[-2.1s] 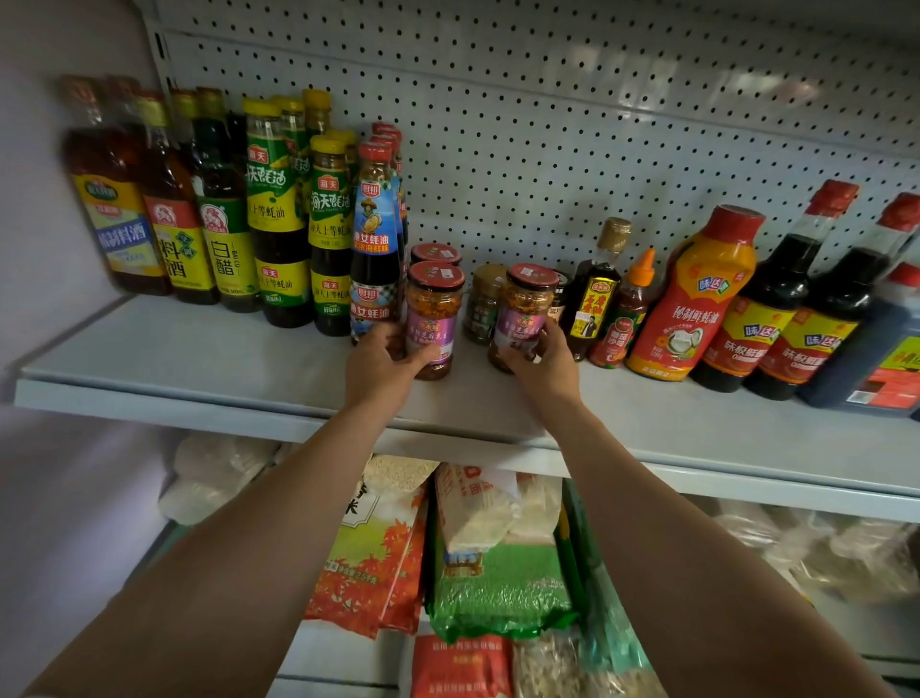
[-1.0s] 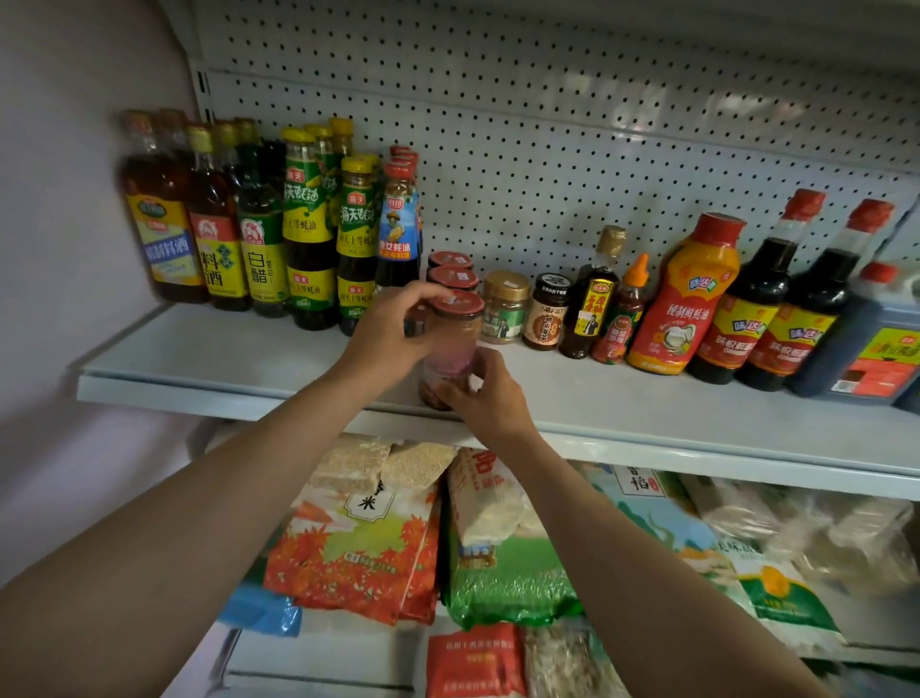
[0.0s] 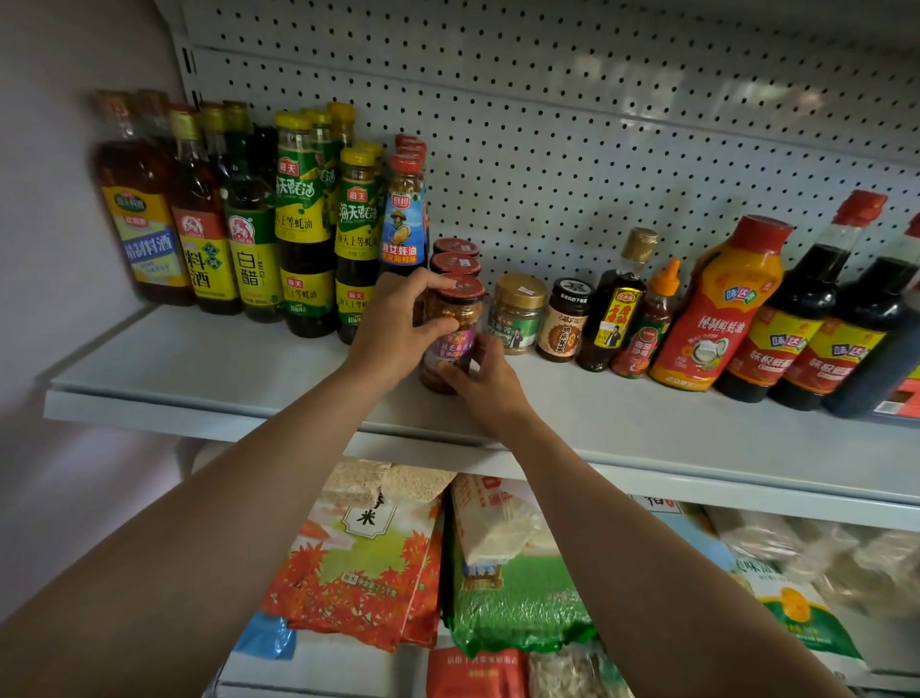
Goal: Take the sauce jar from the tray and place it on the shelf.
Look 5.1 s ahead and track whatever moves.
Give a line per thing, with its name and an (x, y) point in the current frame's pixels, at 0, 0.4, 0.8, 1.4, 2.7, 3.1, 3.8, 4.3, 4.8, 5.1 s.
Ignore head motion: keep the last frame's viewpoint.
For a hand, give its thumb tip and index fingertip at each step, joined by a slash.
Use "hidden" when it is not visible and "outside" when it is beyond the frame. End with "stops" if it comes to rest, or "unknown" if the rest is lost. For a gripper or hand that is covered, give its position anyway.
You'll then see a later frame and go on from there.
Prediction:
red-lidded jar with purple label: (451, 334) (450, 319) (450, 314) (461, 317) stops
left hand: (454, 323)/(449, 285) (452, 304)/(448, 270) (455, 301)/(448, 267) (446, 417)/(419, 364) outside outside outside outside outside outside
right hand: (443, 364)/(471, 338) (443, 347)/(466, 324) (440, 348)/(463, 326) (501, 418)/(529, 382) outside outside outside outside outside outside

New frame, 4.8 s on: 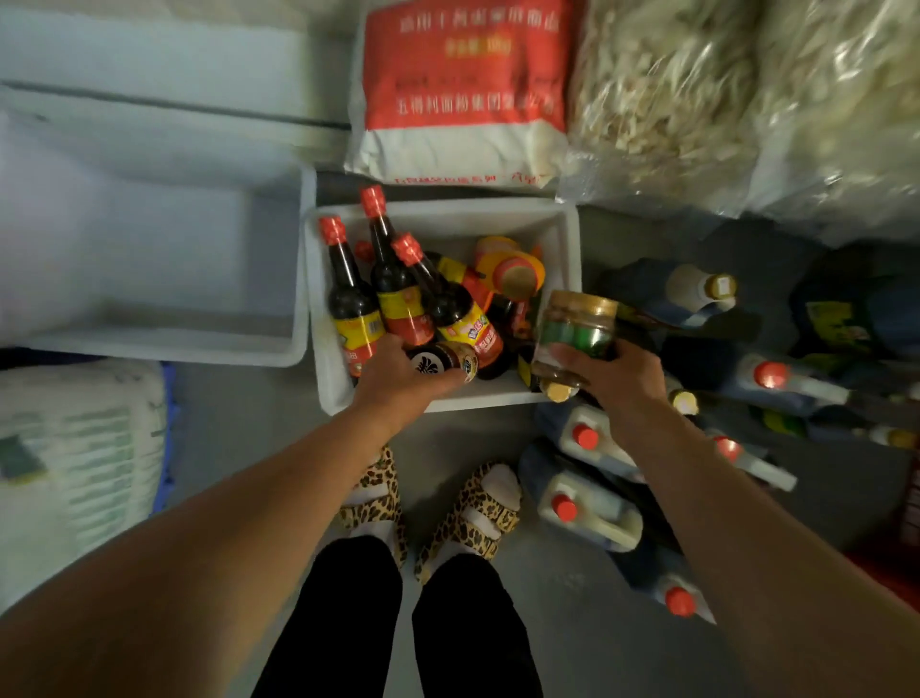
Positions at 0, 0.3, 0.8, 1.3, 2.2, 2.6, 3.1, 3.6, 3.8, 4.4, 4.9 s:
gold-lidded jar with green label: (575, 338) (804, 289) hidden hidden hidden hidden hidden hidden hidden hidden hidden
black-lidded dark sauce jar: (444, 363) (458, 323) hidden hidden hidden hidden hidden hidden hidden hidden hidden
left hand: (465, 374)/(421, 344) (491, 296)/(431, 247) unknown
right hand: (547, 344)/(572, 346) (729, 328)/(691, 332) unknown

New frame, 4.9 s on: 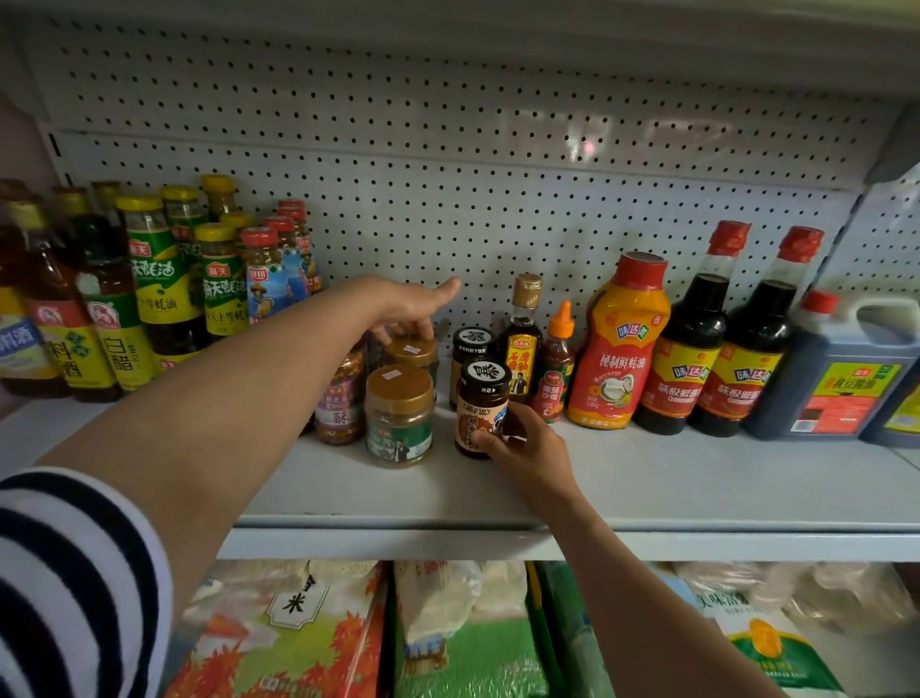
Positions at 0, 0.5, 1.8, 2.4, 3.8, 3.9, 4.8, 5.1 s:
gold-lidded jar with green label: (400, 414) (400, 414) (400, 414) (398, 416) (402, 407) (401, 406) (397, 387) (397, 385)
black-lidded dark sauce jar: (482, 409) (481, 410) (474, 412) (472, 413) (467, 413) (460, 412) (454, 389) (453, 386)
gold-lidded jar with green label: (410, 363) (404, 355) (403, 342) stops
left hand: (462, 289)/(422, 343) (458, 287)/(426, 331) (402, 338)/(402, 337) (419, 439)/(370, 407) (416, 435)/(372, 432) (416, 433)/(371, 431) (401, 408)/(382, 428) (401, 407)/(387, 433)
right hand: (476, 433)/(496, 404) (483, 432)/(492, 402) (480, 434)/(483, 404) (481, 433)/(483, 405) (463, 443)/(489, 411) (457, 442)/(481, 415) (447, 413)/(478, 402) (449, 409)/(477, 400)

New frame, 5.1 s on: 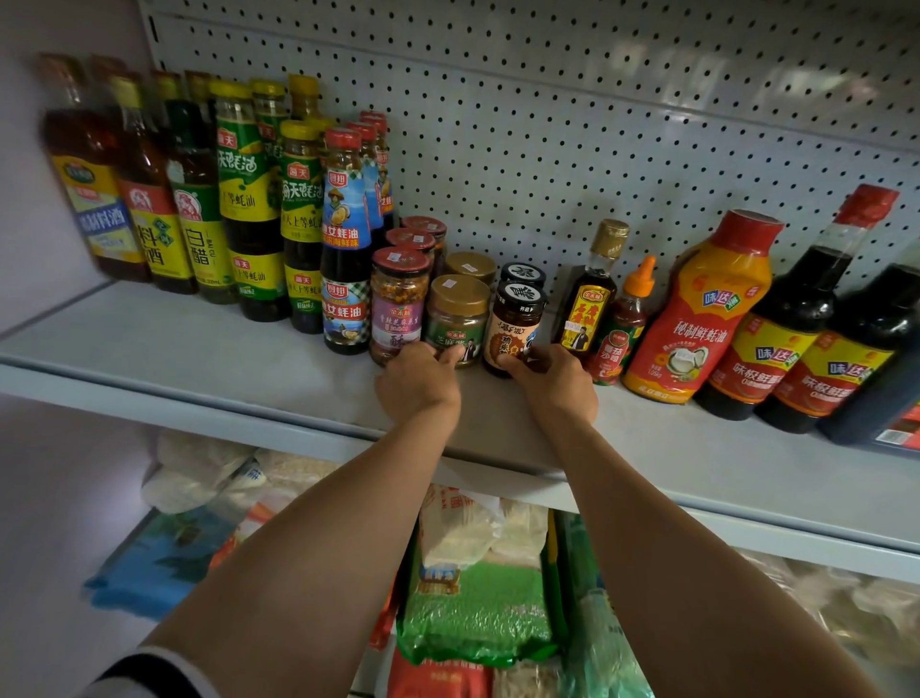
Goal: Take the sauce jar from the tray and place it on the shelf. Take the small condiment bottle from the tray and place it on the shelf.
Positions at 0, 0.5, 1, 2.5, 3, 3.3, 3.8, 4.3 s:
left hand: (456, 342)/(437, 366) (458, 339)/(439, 367) (470, 362)/(451, 379) outside outside outside outside outside
right hand: (503, 352)/(532, 350) (504, 351)/(528, 351) (513, 381)/(551, 375) outside outside outside outside outside

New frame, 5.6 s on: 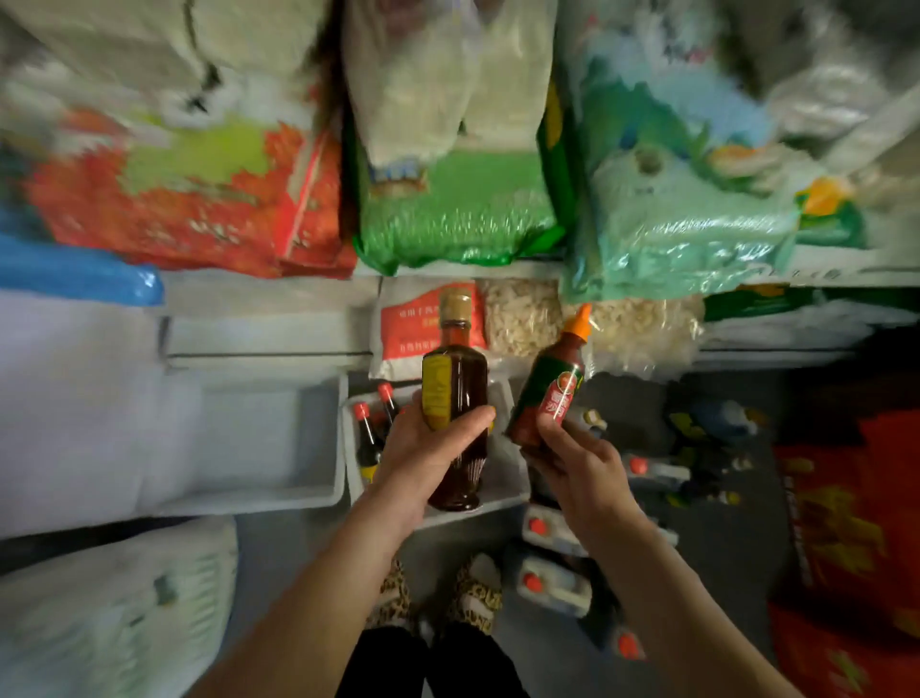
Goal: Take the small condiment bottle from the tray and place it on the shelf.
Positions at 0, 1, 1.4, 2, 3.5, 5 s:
slim gold-capped oil bottle: (456, 406) hidden hidden hidden outside outside
small chili sauce bottle with orange nozzle: (552, 380) hidden outside outside outside outside

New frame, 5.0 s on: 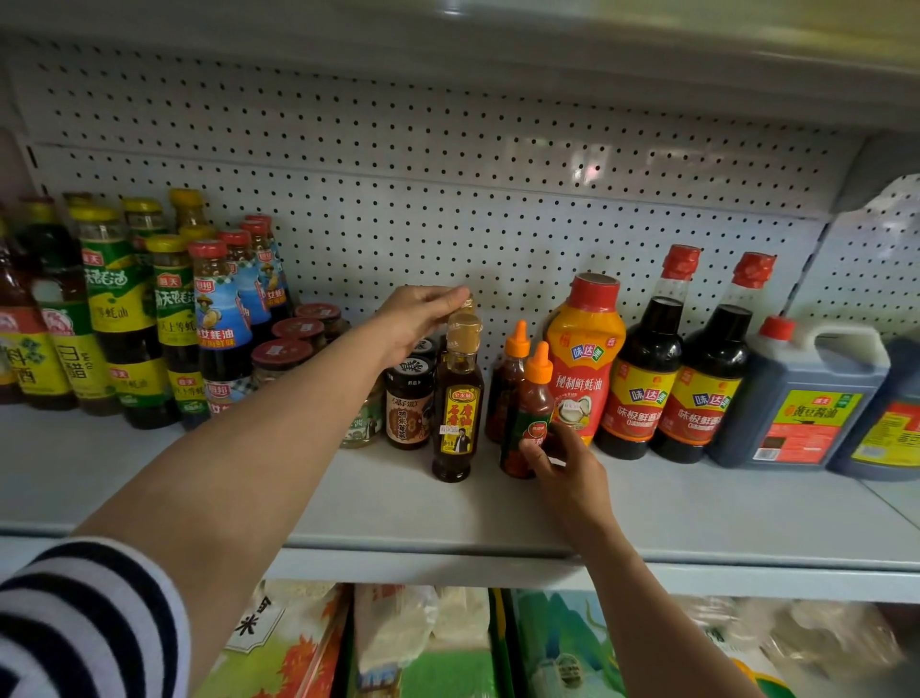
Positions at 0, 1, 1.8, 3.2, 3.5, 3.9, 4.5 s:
small chili sauce bottle with orange nozzle: (529, 414) (525, 416) (525, 416) (511, 415) (511, 415) (508, 414) (502, 416)
left hand: (469, 299)/(470, 301) (474, 380)/(462, 341) (463, 432)/(436, 415) (457, 440)/(436, 426) stops
right hand: (526, 441)/(537, 420) (522, 444)/(539, 421) (523, 443)/(531, 413) (508, 443)/(516, 416) (507, 444)/(515, 415) (506, 445)/(514, 417) (503, 445)/(507, 416)

